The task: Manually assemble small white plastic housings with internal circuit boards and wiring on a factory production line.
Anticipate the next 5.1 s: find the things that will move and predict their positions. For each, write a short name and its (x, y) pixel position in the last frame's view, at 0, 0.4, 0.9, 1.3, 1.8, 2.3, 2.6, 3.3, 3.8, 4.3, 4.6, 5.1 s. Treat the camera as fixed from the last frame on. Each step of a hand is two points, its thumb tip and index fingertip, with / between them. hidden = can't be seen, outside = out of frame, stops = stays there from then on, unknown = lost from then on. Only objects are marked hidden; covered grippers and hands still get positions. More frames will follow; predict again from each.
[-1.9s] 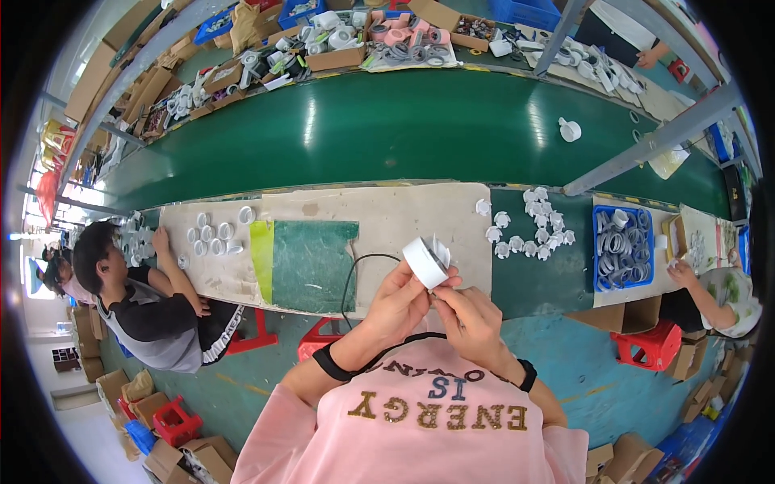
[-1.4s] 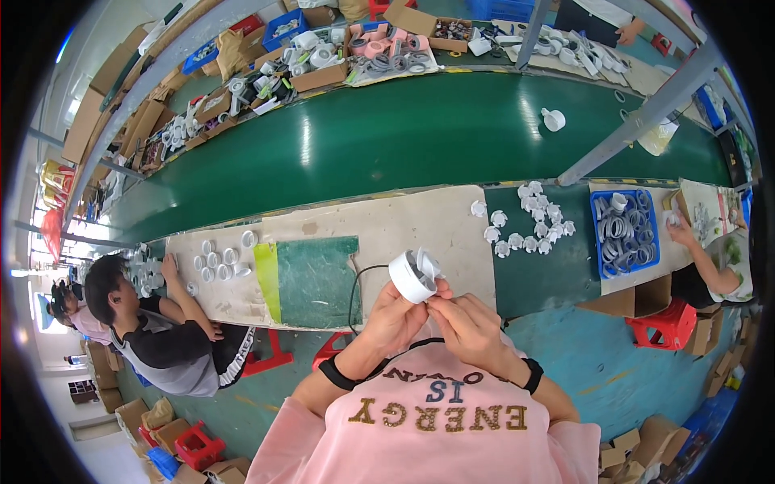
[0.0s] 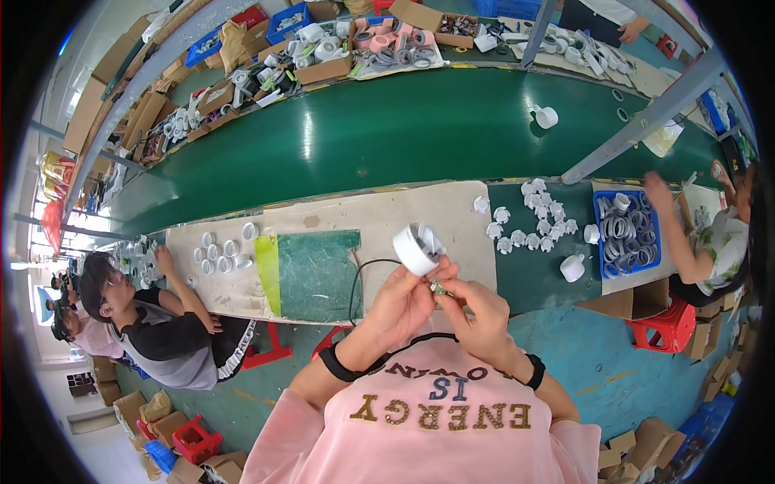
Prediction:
white round fan housing with wired circuit board: (418, 249) (444, 242) (444, 244) (426, 249) (438, 270) (459, 292) (478, 265) (473, 243) (474, 264) (465, 284) (443, 271) (444, 274)
left hand: (417, 266)/(435, 252) (429, 254)/(437, 253) (432, 258)/(440, 250) (418, 266)/(436, 249) (423, 279)/(447, 266) (439, 293)/(461, 259) (461, 272)/(474, 240) (455, 252)/(466, 229) (461, 274)/(461, 237) (450, 289)/(459, 255) (438, 284)/(443, 247) (441, 290)/(440, 251)
right hand: (444, 296)/(446, 284) (444, 292)/(442, 278) (443, 296)/(442, 283) (450, 295)/(453, 282) (468, 283)/(466, 259) (475, 305)/(465, 299) (478, 294)/(469, 285) (494, 248)/(483, 267) (473, 279)/(488, 252) (470, 315)/(499, 257) (506, 305)/(512, 281) (520, 306)/(507, 293)

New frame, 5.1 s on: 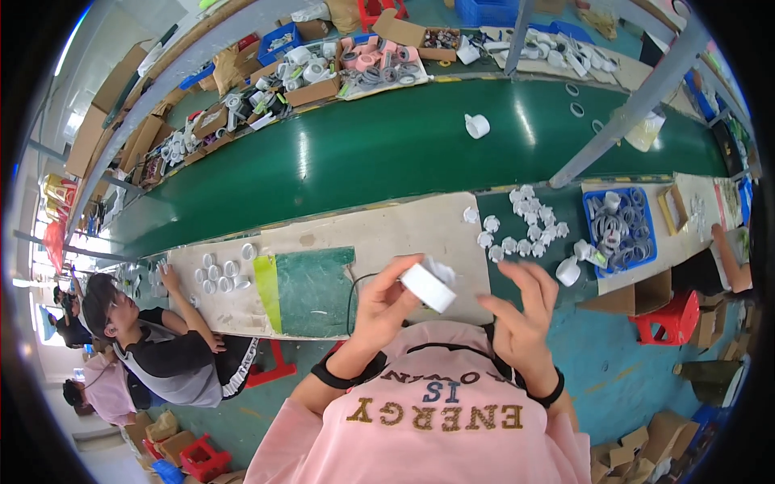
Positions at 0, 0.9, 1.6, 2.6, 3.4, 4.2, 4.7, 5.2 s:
white round fan housing with wired circuit board: (429, 284) (445, 274) (455, 277) (468, 297) (479, 304) (482, 286) (481, 282) (478, 263)
left hand: (427, 300)/(424, 263) (434, 287)/(436, 250) (442, 291)/(440, 259) (455, 310)/(451, 274) (455, 282)/(444, 236) (463, 313)/(468, 286) (454, 299)/(461, 285) (442, 286)/(459, 264)
right hand: (506, 311)/(491, 300) (525, 309)/(513, 299) (508, 284)/(493, 284) (486, 314)/(496, 298) (504, 314)/(507, 306) (495, 310)/(505, 295) (495, 300)/(500, 289) (493, 278)/(494, 271)

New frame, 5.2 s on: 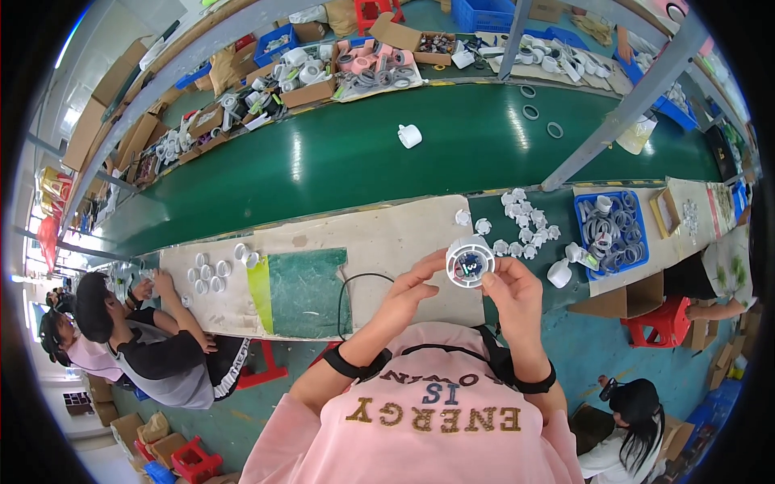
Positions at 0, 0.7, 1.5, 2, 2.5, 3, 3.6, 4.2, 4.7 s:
white round fan housing with wired circuit board: (470, 263) (477, 246) (471, 253) (470, 252) (470, 253) (469, 253) (469, 254) (456, 249) (356, 194)
left hand: (434, 285)/(450, 263) (447, 306)/(459, 294) (439, 311)/(450, 292) (438, 310)/(447, 295) (438, 310)/(443, 294) (437, 312)/(435, 299) (437, 312)/(434, 300) (429, 306)/(429, 294) (343, 204)/(352, 206)
right hand: (484, 277)/(485, 270) (494, 259)/(486, 259) (486, 265)/(481, 264) (485, 265)/(481, 263) (484, 265)/(480, 262) (483, 265)/(479, 263) (483, 266)/(479, 263) (480, 262)/(473, 262) (405, 233)/(405, 220)

